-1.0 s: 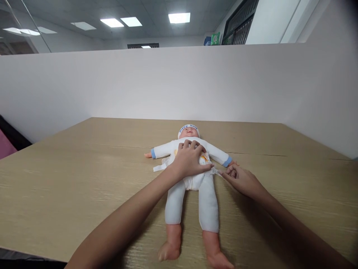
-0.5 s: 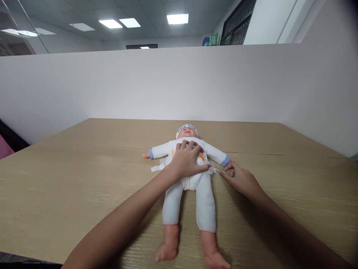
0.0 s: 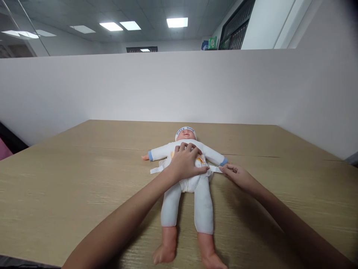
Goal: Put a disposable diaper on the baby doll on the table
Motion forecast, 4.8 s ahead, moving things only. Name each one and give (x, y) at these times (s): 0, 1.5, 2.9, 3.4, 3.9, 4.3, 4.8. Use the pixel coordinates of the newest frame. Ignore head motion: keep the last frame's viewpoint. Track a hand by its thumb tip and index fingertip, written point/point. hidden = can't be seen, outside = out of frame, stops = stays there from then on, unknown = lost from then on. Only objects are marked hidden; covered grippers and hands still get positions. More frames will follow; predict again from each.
left hand: (209, 170)/(201, 157) (163, 170)/(158, 169) (175, 155)/(174, 158) (168, 154)/(170, 155) (182, 189)/(176, 191) (185, 191)/(176, 191) (182, 188)/(180, 189)
right hand: (218, 167)/(227, 177) (174, 159)/(183, 161) (179, 153)/(186, 161) (186, 160)/(183, 158) (197, 191)/(200, 196) (194, 191)/(199, 197) (191, 196)/(190, 190)

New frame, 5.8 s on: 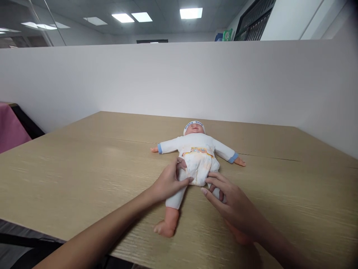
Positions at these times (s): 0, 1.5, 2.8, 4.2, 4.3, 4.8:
left hand: (191, 179)/(185, 169) (192, 172)/(189, 172) (185, 165)/(179, 167) (172, 148)/(173, 135) (168, 145)/(165, 135) (171, 149)/(165, 142)
right hand: (204, 189)/(202, 188) (208, 179)/(213, 180) (213, 174)/(216, 176) (224, 157)/(219, 144) (224, 154)/(224, 143) (221, 155)/(224, 154)

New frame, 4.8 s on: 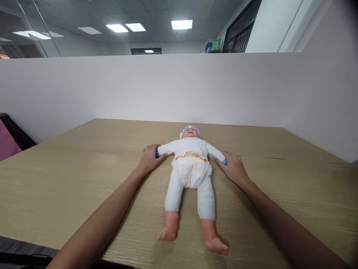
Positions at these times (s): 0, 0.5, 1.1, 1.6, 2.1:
baby doll in white outfit: (191, 172) (190, 175) outside outside outside
white disposable diaper: (192, 170) (190, 172) hidden outside outside
left hand: (167, 154)/(161, 147) (175, 156)/(168, 158) unknown
right hand: (215, 157)/(217, 156) (209, 156)/(209, 158) outside outside outside

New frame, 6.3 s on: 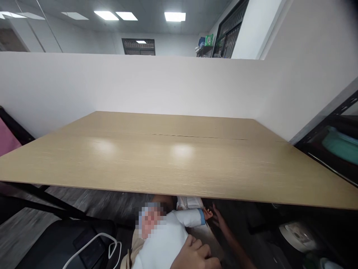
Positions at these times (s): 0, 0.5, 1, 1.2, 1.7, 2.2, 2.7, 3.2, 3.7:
baby doll in white outfit: (171, 247) (169, 246) (183, 251) (198, 241) (199, 210) (191, 174) (186, 150) (184, 137) (183, 138)
left hand: outside/(212, 265) (212, 261)/(207, 261) (141, 257)/(134, 227) (151, 216)/(151, 187) (170, 187)/(169, 174) (165, 161)/(159, 159) (165, 142)/(160, 139) (162, 131)/(158, 128) (158, 133)/(155, 130)

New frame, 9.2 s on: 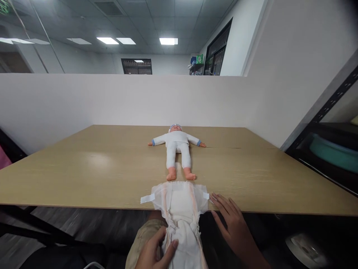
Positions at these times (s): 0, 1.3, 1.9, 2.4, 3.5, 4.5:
baby doll in white outfit: (177, 145) (177, 145) (177, 145) (177, 145) (177, 143) (172, 131)
white disposable diaper: (181, 223) (183, 223) (182, 223) (182, 221) (182, 199) hidden
left hand: (179, 238)/(176, 239) (175, 237)/(176, 233) (183, 244)/(182, 236) (179, 242)/(177, 244) (182, 169)/(187, 168) (180, 133)/(184, 129)
right hand: (214, 213)/(210, 198) (224, 208)/(213, 204) (189, 221)/(180, 199) (173, 203)/(171, 188) (172, 201)/(171, 181) unknown

